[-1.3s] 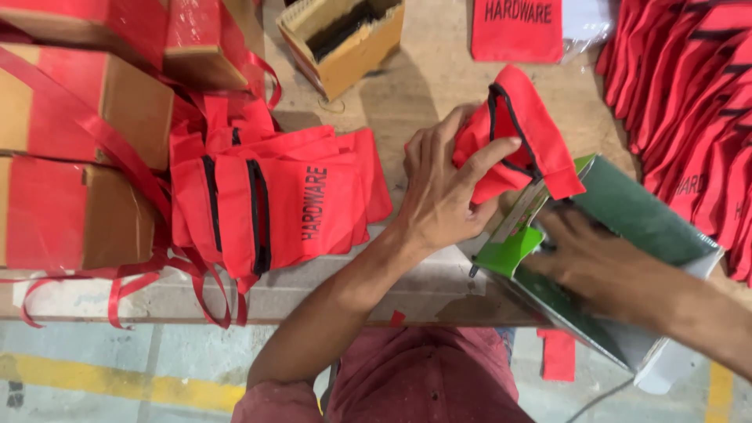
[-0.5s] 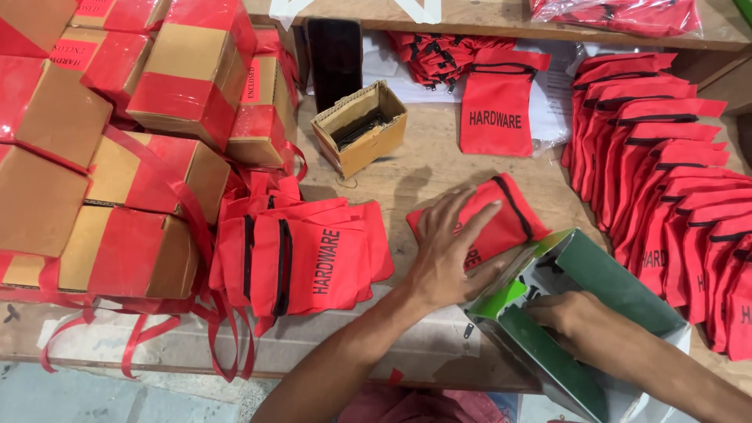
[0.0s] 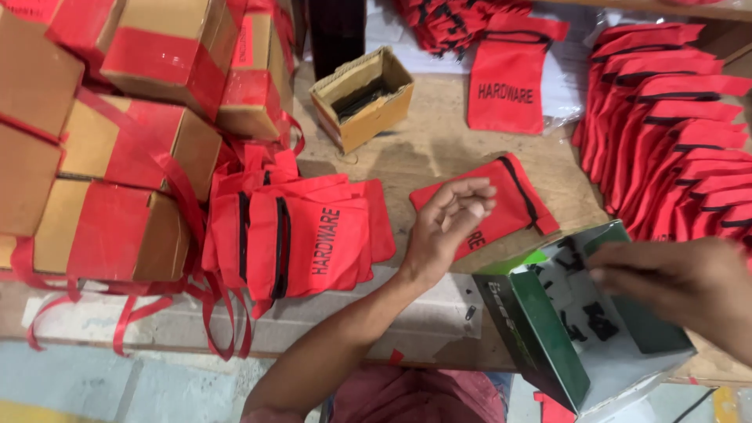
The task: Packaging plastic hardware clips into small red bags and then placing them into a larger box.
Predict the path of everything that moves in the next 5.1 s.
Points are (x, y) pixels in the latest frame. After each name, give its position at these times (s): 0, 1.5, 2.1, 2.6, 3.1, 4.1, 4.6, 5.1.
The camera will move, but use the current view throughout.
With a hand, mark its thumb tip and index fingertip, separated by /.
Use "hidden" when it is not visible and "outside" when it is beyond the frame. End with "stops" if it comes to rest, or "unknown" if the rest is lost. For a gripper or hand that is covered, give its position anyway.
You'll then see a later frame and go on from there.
handful of black clips: (593, 268) (444, 222) (444, 223) (446, 228) (474, 238) (480, 237) (528, 204) (565, 178)
left hand: (475, 210)/(485, 185) (417, 186)/(466, 185) (418, 187)/(468, 188) (418, 187)/(468, 177) (438, 193)/(487, 174) (437, 198)/(485, 174) (562, 170)/(587, 133) (513, 202)/(538, 191)
right hand: (598, 283)/(591, 264) (467, 204)/(455, 192) (469, 192)/(457, 182) (613, 327)/(578, 317) (500, 255)/(482, 216) (513, 234)/(500, 208) (586, 168)/(539, 172) (576, 173)/(558, 171)

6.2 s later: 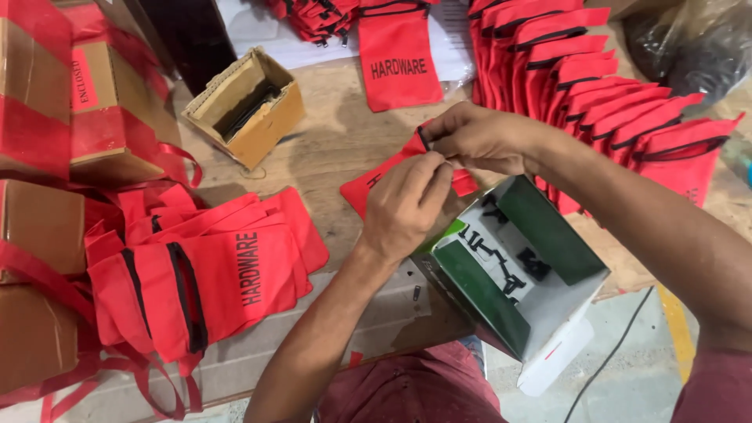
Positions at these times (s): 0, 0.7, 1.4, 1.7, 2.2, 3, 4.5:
red HARDWARE zip pouch: (399, 174) (402, 168) (423, 160) (404, 140) (383, 65) (335, 76) (335, 76)
green open cardboard box: (515, 268) (515, 268) (515, 268) (515, 268) (515, 268) (515, 268) (494, 263)
left hand: (442, 180)/(446, 165) (427, 171)/(431, 155) (435, 172)/(373, 115) (419, 161)/(405, 145) (395, 150)/(357, 120) (403, 175)/(401, 159) (427, 186)/(430, 175)
right hand: (429, 159)/(416, 161) (425, 144)/(418, 154) (471, 164)/(444, 153) (452, 136)/(454, 98) (439, 24)/(437, 2) (429, 124)/(413, 110) (498, 307)/(469, 302)

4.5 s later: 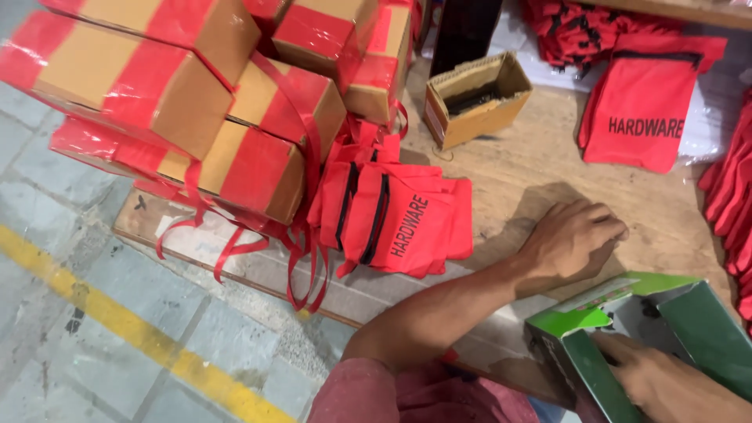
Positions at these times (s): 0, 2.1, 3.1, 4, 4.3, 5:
green open cardboard box: (640, 352) (672, 343) stops
left hand: (613, 243)/(622, 233) (560, 166)/(601, 170) (541, 178)/(591, 182) (545, 188)/(590, 194) (544, 186)/(589, 189) (543, 182)/(591, 186)
right hand: (615, 397)/(583, 372) outside/(738, 250) (616, 216)/(584, 189) (600, 196)/(591, 178) (594, 196)/(584, 182) (631, 193)/(619, 188)

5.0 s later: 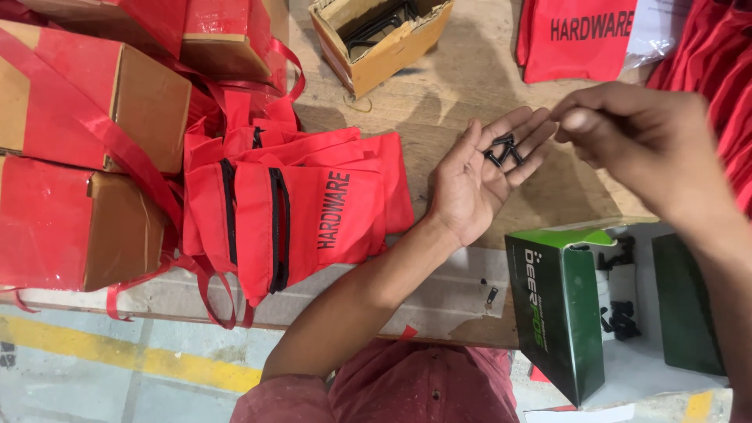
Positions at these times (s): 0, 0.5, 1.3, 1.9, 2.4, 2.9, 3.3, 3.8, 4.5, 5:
handful of black clips: (503, 149) (513, 143) (519, 148) (523, 151) (523, 148) (522, 149) (522, 151) (523, 151) (513, 149) (536, 134)
left hand: (472, 117)/(529, 109) (530, 156)/(544, 107) (496, 120)/(546, 110) (492, 115)/(550, 110) (488, 114)/(545, 107) (496, 114)/(552, 106) (497, 116)/(554, 109) (499, 116)/(556, 111) (504, 116)/(540, 105) (659, 140)/(655, 109)
right hand: (574, 121)/(560, 115) (630, 314)/(604, 291) (556, 167)/(548, 139) (545, 179)/(542, 153) (547, 167)/(533, 122) (544, 176)/(532, 147) (546, 180)/(531, 156) (545, 180)/(539, 151) (581, 134)/(584, 95) (648, 106)/(585, 118)

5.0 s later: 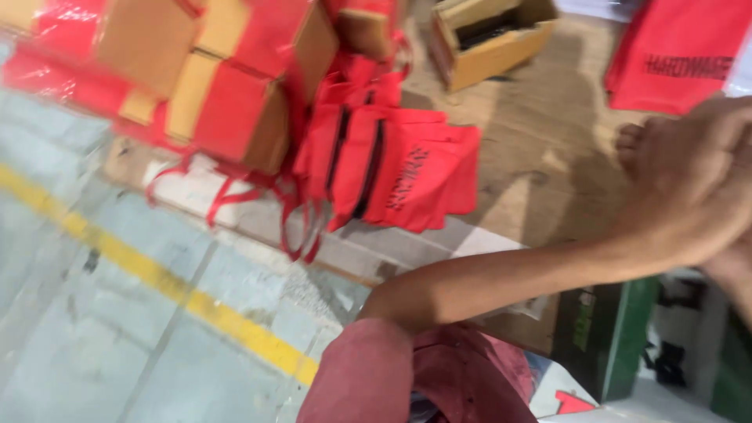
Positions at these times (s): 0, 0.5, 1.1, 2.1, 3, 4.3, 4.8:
red HARDWARE zip pouch: (399, 170) (399, 170) (522, 205) (572, 179) (556, 188) (676, 53) (679, 72)
handful of black clips: (598, 161) (615, 161) (660, 184) hidden hidden hidden hidden
left hand: (714, 152)/(714, 129) (382, 213)/(358, 187) (486, 250)/(491, 228) (572, 255)/(580, 241) (579, 249)/(578, 222) (517, 218)/(549, 201) (525, 239)/(549, 231)
right hand: (711, 137)/(648, 142) (640, 156)/(615, 153) (686, 167)/(655, 166) (584, 233)/(563, 214) (578, 227)/(578, 215) outside (686, 352)/(666, 318)

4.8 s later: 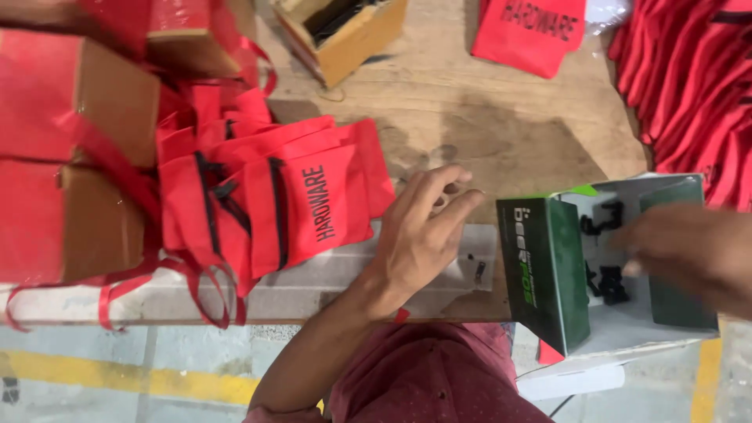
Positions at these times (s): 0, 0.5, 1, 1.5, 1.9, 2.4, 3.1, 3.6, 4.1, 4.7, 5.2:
green open cardboard box: (605, 264) (611, 269) (628, 274) (618, 251) (608, 271) stops
handful of black clips: hidden hidden hidden hidden hidden hidden (474, 141) (474, 145) (479, 149) (485, 157) (514, 187)
left hand: (457, 207)/(475, 193) (464, 203)/(482, 190) (468, 203)/(484, 189) (468, 205)/(482, 197) (499, 206)/(507, 196) (505, 140)/(534, 132) (436, 113)/(487, 98) (431, 111)/(488, 95) (439, 116)/(498, 101) (444, 127)/(503, 109) (466, 149)/(531, 126)
right hand: (630, 263)/(605, 237) (563, 296)/(536, 275) (554, 289)/(534, 271) (565, 268)/(548, 254) (595, 241)/(586, 225) (639, 188)/(621, 172) (511, 135)/(497, 112) (519, 139)/(497, 112) (580, 141)/(551, 120) (622, 247)/(600, 223) (572, 218)/(559, 167)

